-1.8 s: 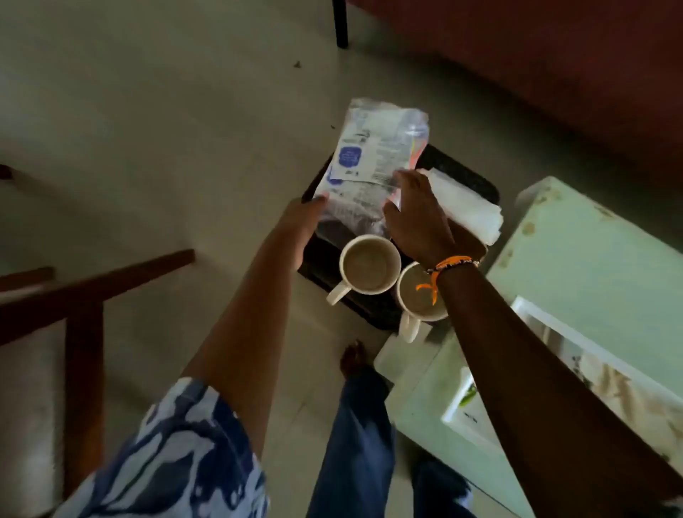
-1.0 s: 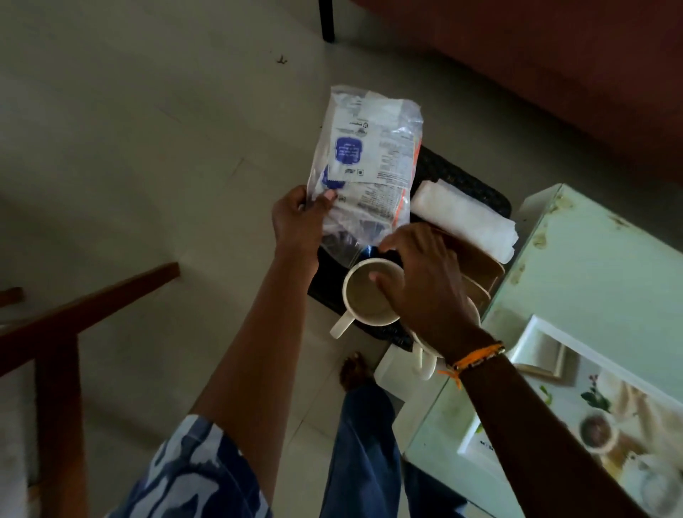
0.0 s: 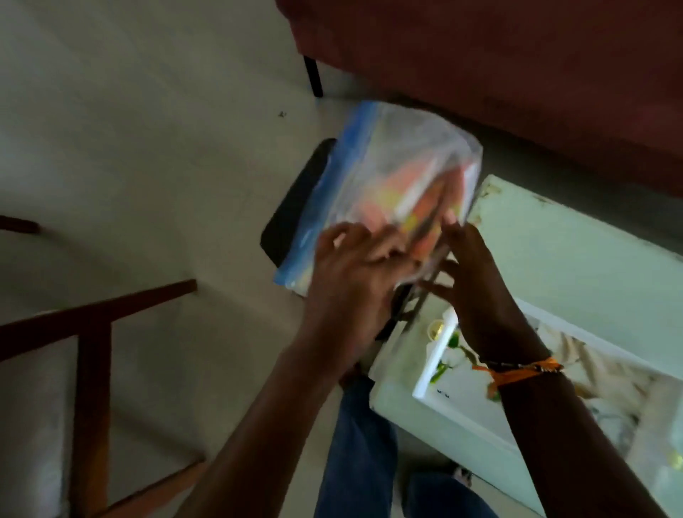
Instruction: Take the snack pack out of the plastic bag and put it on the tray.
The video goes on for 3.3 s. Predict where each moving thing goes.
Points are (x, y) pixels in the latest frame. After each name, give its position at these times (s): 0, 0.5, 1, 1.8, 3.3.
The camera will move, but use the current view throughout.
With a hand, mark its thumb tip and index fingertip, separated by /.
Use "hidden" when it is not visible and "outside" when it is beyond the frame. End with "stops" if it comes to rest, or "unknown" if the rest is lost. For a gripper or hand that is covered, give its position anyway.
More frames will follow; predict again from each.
clear zip bag with blue seal: (384, 187) (595, 466) (501, 457) outside outside
orange Kurkure snack pack: hidden hidden hidden outside (637, 478)
left hand: (400, 264)/(428, 245) outside/(593, 492) (495, 475)/(493, 466) (470, 515)/(461, 495) outside/(521, 492)
right hand: (443, 212)/(422, 208) (581, 473)/(567, 460) (528, 478)/(512, 467) outside/(504, 506) outside

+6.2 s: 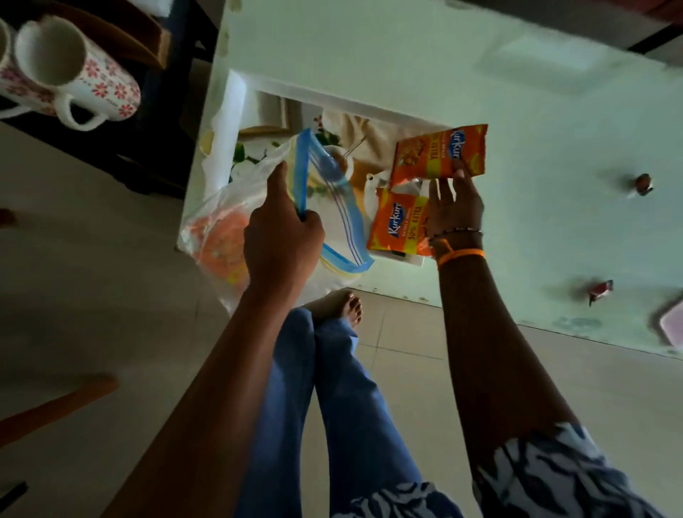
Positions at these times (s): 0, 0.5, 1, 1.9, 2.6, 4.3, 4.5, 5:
clear zip bag with blue seal: (288, 219) (296, 221) (276, 227) (217, 258) (257, 230) (221, 279) (193, 269) (220, 274)
orange Kurkure snack pack: hidden hidden hidden hidden (405, 108) (367, 118) stops
orange Kurkure snack pack: hidden hidden hidden hidden (198, 253) (191, 268) (238, 253) (346, 225)
left hand: (303, 209)/(281, 152) (308, 209)/(289, 157) (289, 205)/(268, 160) (196, 259)/(171, 207) (272, 222)/(253, 174) (215, 295)/(193, 241) (207, 284)/(190, 236) (202, 268)/(182, 223)

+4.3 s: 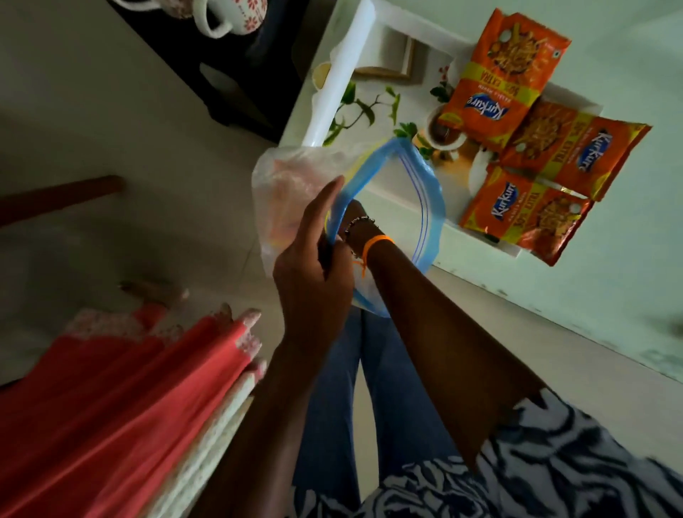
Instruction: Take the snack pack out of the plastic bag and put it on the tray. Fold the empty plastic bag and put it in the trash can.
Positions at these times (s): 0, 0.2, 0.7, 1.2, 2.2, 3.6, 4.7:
clear zip bag with blue seal: (347, 219) (317, 204) (334, 217) (341, 225) (482, 243) (604, 250) outside
orange Kurkure snack pack: (293, 203) (346, 198) (470, 191) (442, 185) stops
left hand: (336, 234)/(330, 172) (330, 221)/(322, 167) (317, 205)/(307, 153) (297, 198)/(290, 149) (400, 195)/(408, 213) (518, 133)/(511, 173) outside
right hand: (323, 213)/(328, 212) (343, 217)/(334, 210) (497, 212)/(498, 204) (481, 210)/(470, 185) (524, 263)/(524, 253) (605, 290)/(624, 284) outside

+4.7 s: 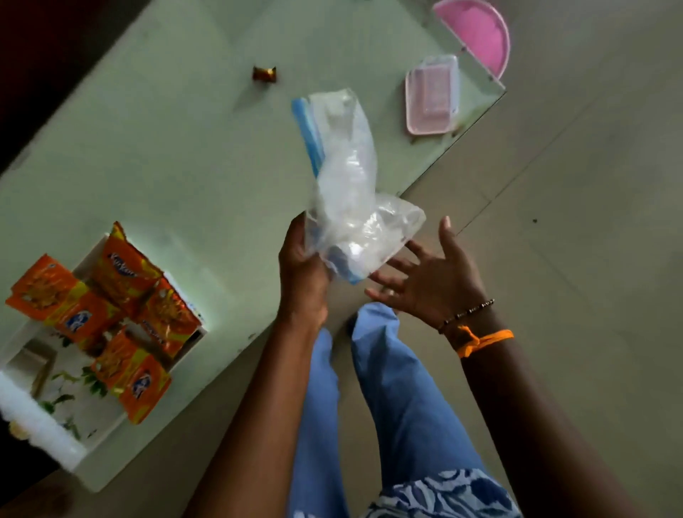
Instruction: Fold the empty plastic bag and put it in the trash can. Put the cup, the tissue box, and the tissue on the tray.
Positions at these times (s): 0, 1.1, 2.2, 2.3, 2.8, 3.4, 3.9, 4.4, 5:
clear zip bag with blue seal: (350, 192) outside outside hidden hidden hidden hidden hidden hidden
left hand: (341, 239)/(331, 204) outside (343, 57)/(350, 25) (309, 112)/(313, 82) (144, 460)/(129, 452) outside outside outside outside
right hand: (438, 216)/(387, 230) outside (369, 24)/(363, 19) (333, 79)/(327, 74) (133, 420)/(117, 449) outside outside outside outside

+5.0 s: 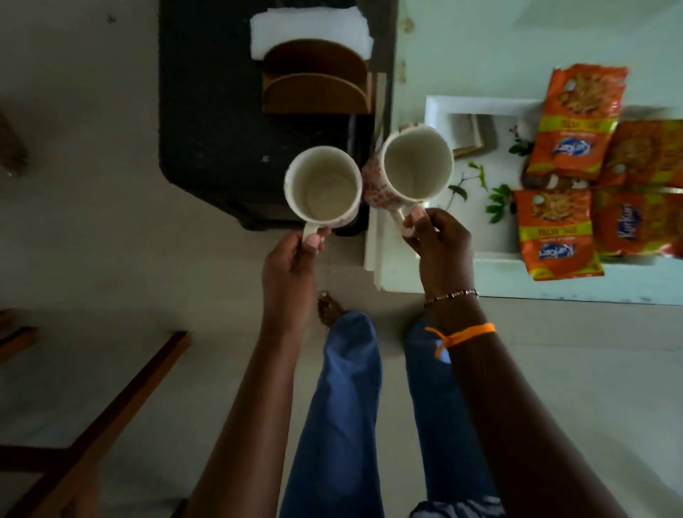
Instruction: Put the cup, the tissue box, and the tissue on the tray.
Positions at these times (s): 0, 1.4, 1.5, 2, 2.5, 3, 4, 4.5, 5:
white mug with red flowers: (322, 188) (466, 223) (467, 224) (456, 225) stops
chipped white mug with red flowers: (411, 168) (532, 223) stops
brown wooden tissue holder: (316, 81) (316, 81) (316, 81) (316, 81) (303, 80) (418, 107) (478, 178) (465, 181) (465, 181)
folded white tissue: (311, 29) (311, 29) (311, 29) (311, 29) (311, 29) (311, 29) (311, 29) (311, 29) (302, 41)
left hand: (313, 231)/(327, 232) (468, 259)/(452, 249) (464, 257)/(449, 244) (364, 196)/(355, 182) (256, 123)/(252, 110) (346, 134)/(349, 118) (453, 187)/(457, 181) (370, 130)/(374, 119) (289, 83)/(290, 70)
right hand: (411, 210)/(402, 228) (540, 253)/(530, 259) (554, 252)/(543, 258) (476, 163)/(466, 170) (323, 91)/(325, 41) (449, 125)/(468, 85) (514, 189)/(514, 153) (430, 129)/(436, 106) (332, 45)/(348, 41)

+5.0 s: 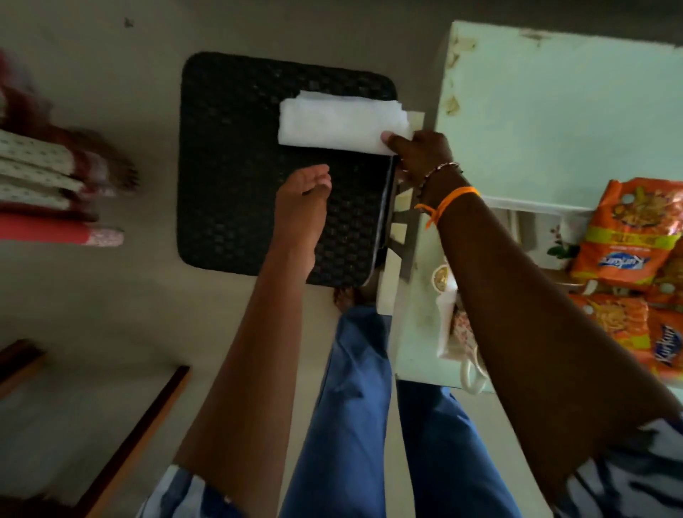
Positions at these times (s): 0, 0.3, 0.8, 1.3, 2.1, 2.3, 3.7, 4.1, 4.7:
orange Kurkure snack pack: (667, 278) (667, 278) (667, 278) (667, 278) (667, 278) (667, 278) hidden hidden outside
orange Kurkure snack pack: (630, 234) (630, 234) (630, 234) (630, 234) (611, 200) (614, 205) (556, 185) (601, 207) outside
orange Kurkure snack pack: (617, 326) (617, 326) (617, 326) (617, 326) (617, 326) (617, 326) hidden (584, 344) (584, 344)
folded white tissue: (344, 123) (406, 158) (535, 276) (503, 277) (472, 266) stops
left hand: (327, 182)/(329, 163) (351, 173)/(339, 168) (492, 292)/(490, 267) (477, 308)/(485, 261) (616, 260)/(615, 228) (649, 286)/(656, 251) unknown
right hand: (377, 137)/(396, 141) (443, 173)/(462, 161) (597, 303)/(605, 279) (609, 321)/(616, 299) (624, 293)/(623, 277) (682, 318)/(675, 300) unknown

